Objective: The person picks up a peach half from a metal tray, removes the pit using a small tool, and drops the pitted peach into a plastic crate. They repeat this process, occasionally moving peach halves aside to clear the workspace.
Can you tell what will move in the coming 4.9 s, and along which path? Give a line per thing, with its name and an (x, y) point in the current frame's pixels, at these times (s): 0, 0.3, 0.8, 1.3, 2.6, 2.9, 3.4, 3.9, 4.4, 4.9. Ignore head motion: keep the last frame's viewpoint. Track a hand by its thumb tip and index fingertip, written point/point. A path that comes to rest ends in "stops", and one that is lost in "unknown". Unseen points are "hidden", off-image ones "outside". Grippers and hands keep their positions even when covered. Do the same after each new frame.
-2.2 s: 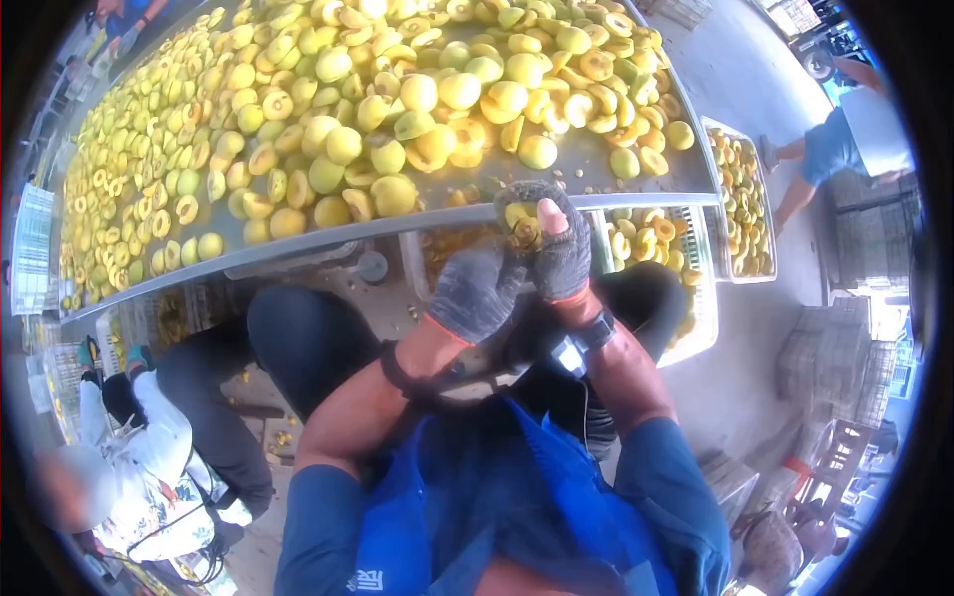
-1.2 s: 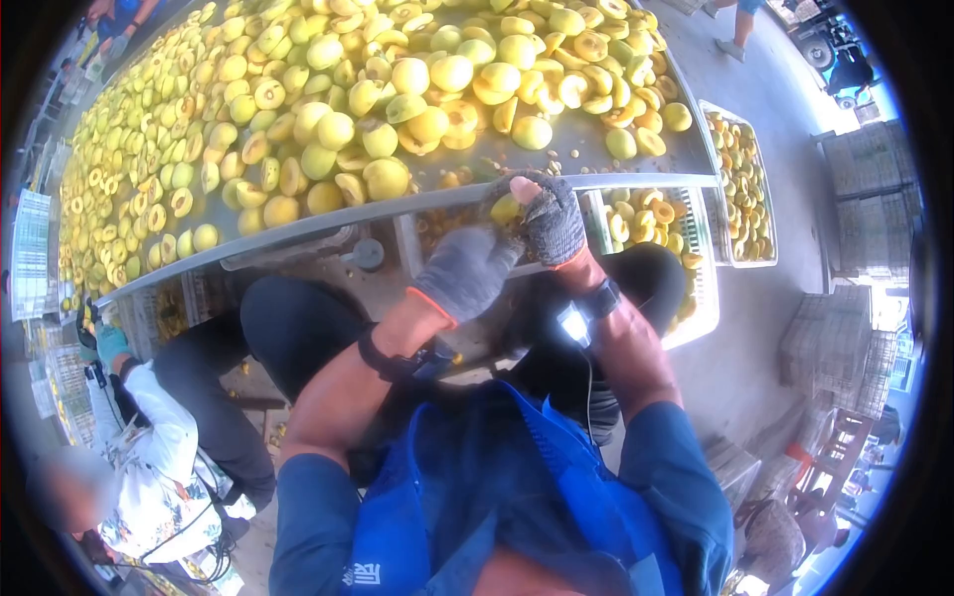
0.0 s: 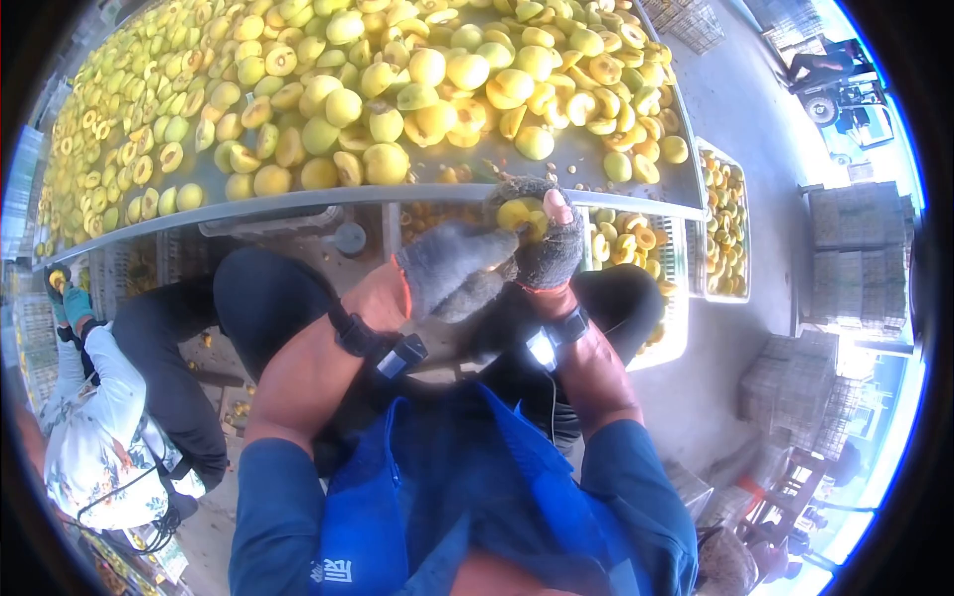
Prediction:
small pitting tool: (504, 259) (499, 241) (485, 233) (473, 226) hidden hidden hidden hidden hidden hidden
yellow-green peach half: (522, 219) (506, 218) (492, 218) (508, 218) hidden hidden hidden hidden hidden hidden
left hand: (497, 264)/(518, 249) (504, 248)/(494, 258) (483, 258)/(459, 253) (473, 243)/(450, 234) (487, 261)/(460, 249) (470, 250)/(446, 241) (481, 257)/(459, 249) (514, 261)/(493, 243) (437, 193)/(418, 194) (457, 175)/(456, 182)
right hand: (521, 219)/(533, 192) (514, 203)/(503, 190) (500, 193)/(494, 197) (525, 177)/(504, 181) (600, 197)/(618, 192) (637, 230)/(642, 227) (639, 335)/(646, 332) (627, 204)/(628, 177) (473, 137)/(477, 94) (478, 183)/(464, 110)

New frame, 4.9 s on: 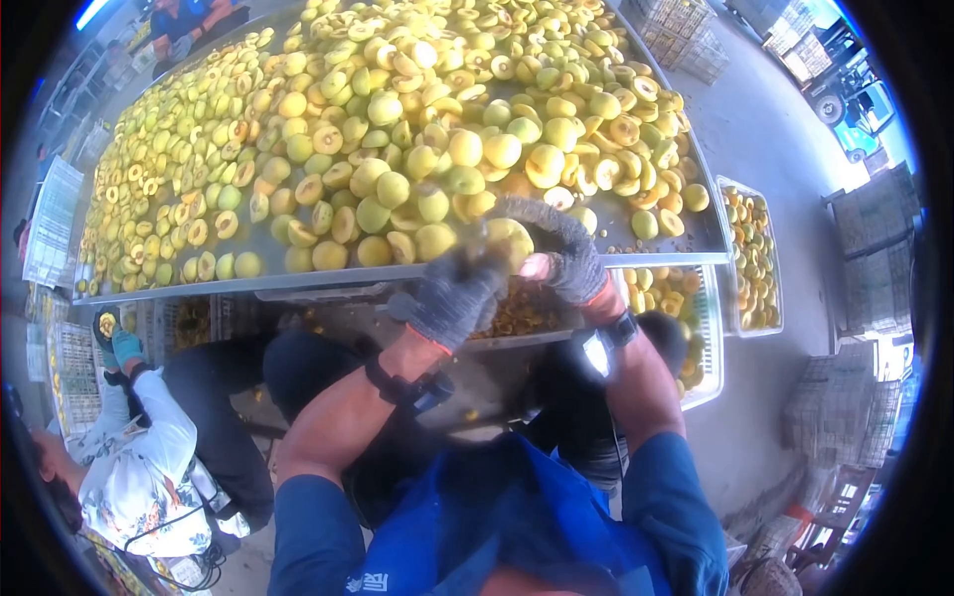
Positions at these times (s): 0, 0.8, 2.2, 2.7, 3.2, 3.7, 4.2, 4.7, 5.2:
small pitting tool: hidden (543, 261) (551, 301) (555, 299) hidden hidden hidden hidden (524, 271)
yellow peach half: (505, 243) (552, 244) (549, 263) (570, 240) hidden hidden hidden hidden hidden
orange-fleshed peach half: hidden hidden hidden hidden hidden hidden hidden (582, 232) (536, 244)
left hand: (503, 259)/(502, 264) (539, 272)/(541, 284) (550, 276)/(558, 306) (553, 280)/(563, 305) (531, 277)/(524, 275) (534, 284)/(532, 278) (530, 287)/(530, 279) (536, 273)/(542, 284) (518, 268)/(525, 291)
right hand: (522, 270)/(505, 202) (570, 220)/(543, 226) (542, 267)/(540, 233) (555, 265)/(575, 205) (651, 224)/(657, 217) (667, 232)/(672, 209) (635, 203)/(653, 189) (577, 263)/(594, 206) (548, 231)/(519, 215)

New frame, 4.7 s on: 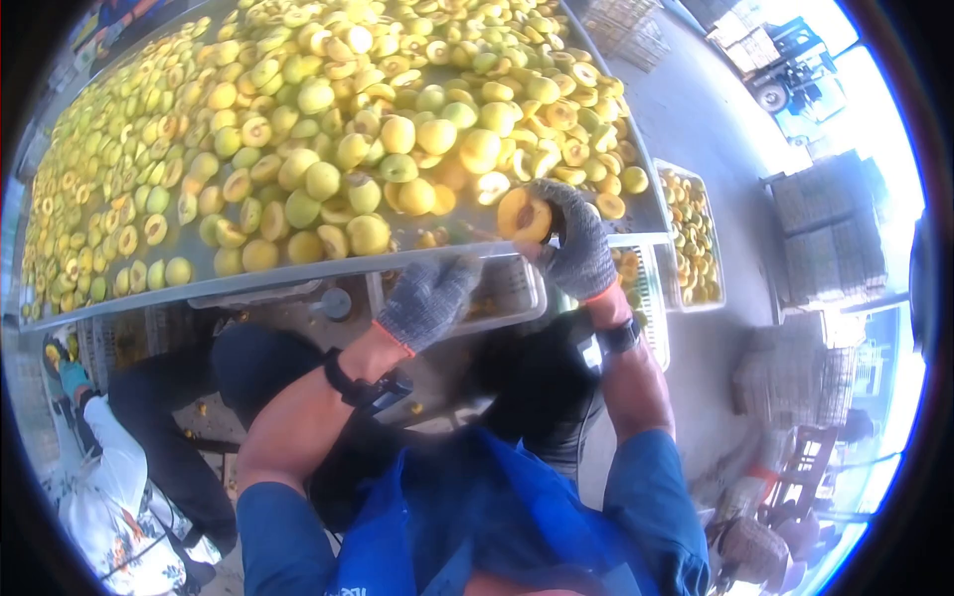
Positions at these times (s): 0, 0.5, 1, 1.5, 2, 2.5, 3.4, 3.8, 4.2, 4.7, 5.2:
small pitting tool: hidden (465, 260) (485, 259) (494, 270) (496, 277) (491, 282) (482, 291) (478, 292) hidden hidden hidden
orange-fleshed peach half: (523, 216) (476, 230) (487, 246) (491, 251) (496, 256) (488, 270) (489, 249) (500, 247) (597, 227) hidden hidden
left hand: (477, 261)/(484, 272) (458, 256)/(466, 281) (480, 261)/(481, 285) (487, 275)/(494, 298) (484, 294)/(493, 277) (477, 298)/(487, 277) (472, 263)/(495, 305) (466, 263)/(495, 303) (473, 291)/(463, 288) (449, 261)/(434, 253) (458, 289)/(444, 279)
right hand: (519, 249)/(535, 190) (489, 216)/(456, 201) (472, 247)/(469, 238) (481, 255)/(483, 220) (487, 263)/(482, 225) (481, 278)/(474, 229) (509, 226)/(483, 222) (531, 225)/(493, 216) (639, 205)/(616, 190) (580, 198)/(590, 174) (572, 181)/(581, 163)

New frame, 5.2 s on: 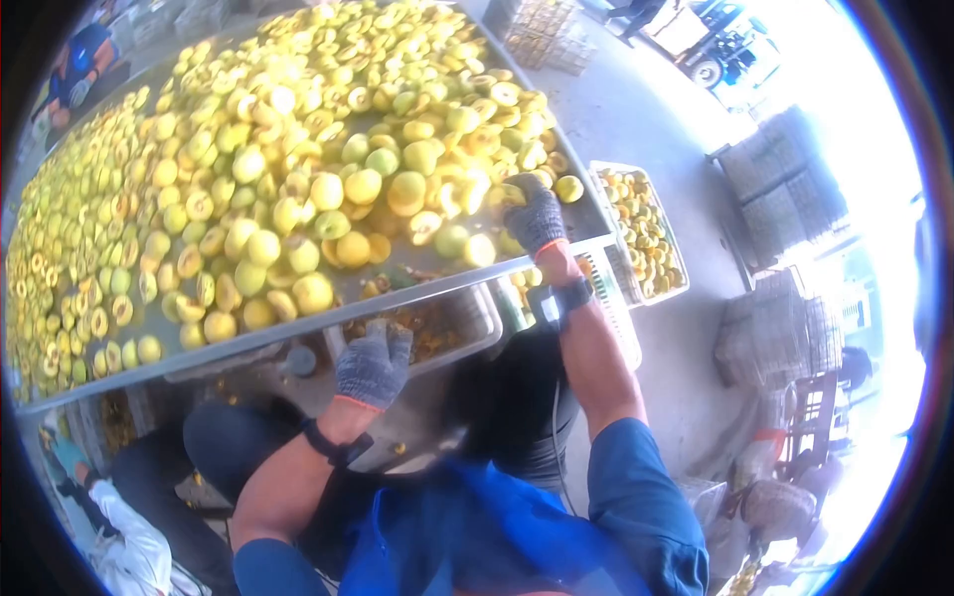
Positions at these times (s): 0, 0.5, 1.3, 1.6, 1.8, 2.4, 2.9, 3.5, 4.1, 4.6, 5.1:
yellow-green peach half: (505, 200) (426, 259) (425, 283) (423, 283) (425, 283) (430, 284) (424, 284) (427, 281) (430, 300) (425, 310) (419, 297)
left hand: (402, 332)/(389, 325) (413, 305)/(428, 310) (428, 313)/(432, 321) (425, 312)/(432, 323) (423, 310)/(434, 328) (433, 314)/(432, 318) (431, 322)/(436, 313) (434, 316)/(441, 316) (434, 321)/(437, 345) (433, 335)/(441, 333) (425, 319)/(426, 338)
right hand: (499, 206)/(505, 186) (429, 248)/(412, 233) (441, 256)/(422, 258) (436, 265)/(417, 262) (441, 260)/(420, 262) (451, 261)/(425, 263) (447, 264)/(422, 259) (442, 273)/(424, 263) (430, 272)/(415, 283) (416, 286)/(412, 291) (424, 270)/(410, 292)

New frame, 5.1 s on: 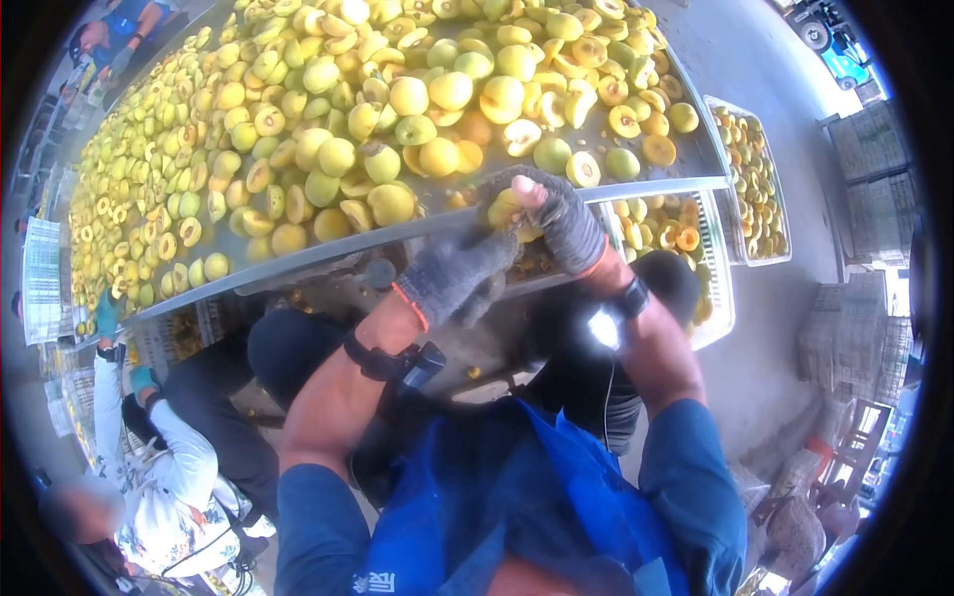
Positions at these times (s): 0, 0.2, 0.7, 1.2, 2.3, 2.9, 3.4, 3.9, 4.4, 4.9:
small pitting tool: hidden hidden (492, 262) (487, 257) hidden (519, 215) (529, 219) (533, 211) (544, 226) (543, 238)
yellow-green peach half: (507, 213) (507, 210) (494, 218) (525, 199) hidden hidden hidden hidden hidden hidden
yellow peach half: (583, 170) (583, 170) (583, 170) hidden (574, 170) (522, 184) (530, 193) (536, 189) (537, 202) (535, 201)
left hand: (512, 240)/(511, 263) (518, 234)/(510, 228) (499, 263)/(507, 258) (492, 232)/(511, 258) (485, 260)/(473, 240) (506, 227)/(519, 243) (524, 227)/(531, 238) (527, 221)/(539, 231) (539, 230)/(547, 261) (541, 229)/(551, 256)
right hand: (514, 181)/(497, 207) (521, 182)/(497, 202) (505, 197)/(485, 207) (511, 194)/(522, 164) (580, 169)/(568, 142) (525, 177)/(519, 159) (550, 178)/(522, 166) (557, 175)/(530, 167) (552, 172)/(525, 182) (544, 180)/(526, 190)

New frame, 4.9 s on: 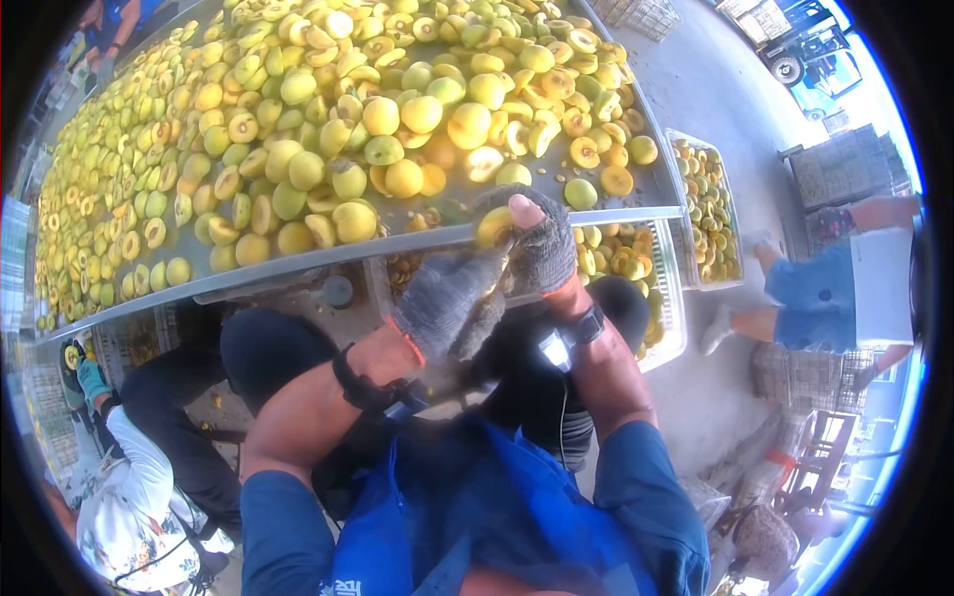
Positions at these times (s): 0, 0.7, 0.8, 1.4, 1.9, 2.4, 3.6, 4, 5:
small pitting tool: (502, 261) (500, 267) (500, 268) (498, 273) (498, 282) (497, 268) hidden hidden hidden
yellow peach half: (496, 226) (496, 231) (495, 233) (503, 226) (508, 241) (511, 256) (494, 278) (487, 286) hidden
left hand: (501, 253)/(509, 279) (498, 252)/(501, 274) (497, 252)/(501, 274) (494, 252)/(505, 275) (496, 268)/(510, 267) (497, 273)/(503, 260) (486, 289)/(459, 287) (463, 295)/(439, 283) (440, 279)/(401, 276)
right hand: (506, 206)/(488, 215) (517, 198)/(491, 224) (511, 198)/(490, 226) (540, 202)/(499, 193) (517, 219)/(497, 231) (497, 242)/(493, 222) (475, 265)/(465, 247) (474, 275)/(459, 251) (650, 239)/(654, 236)

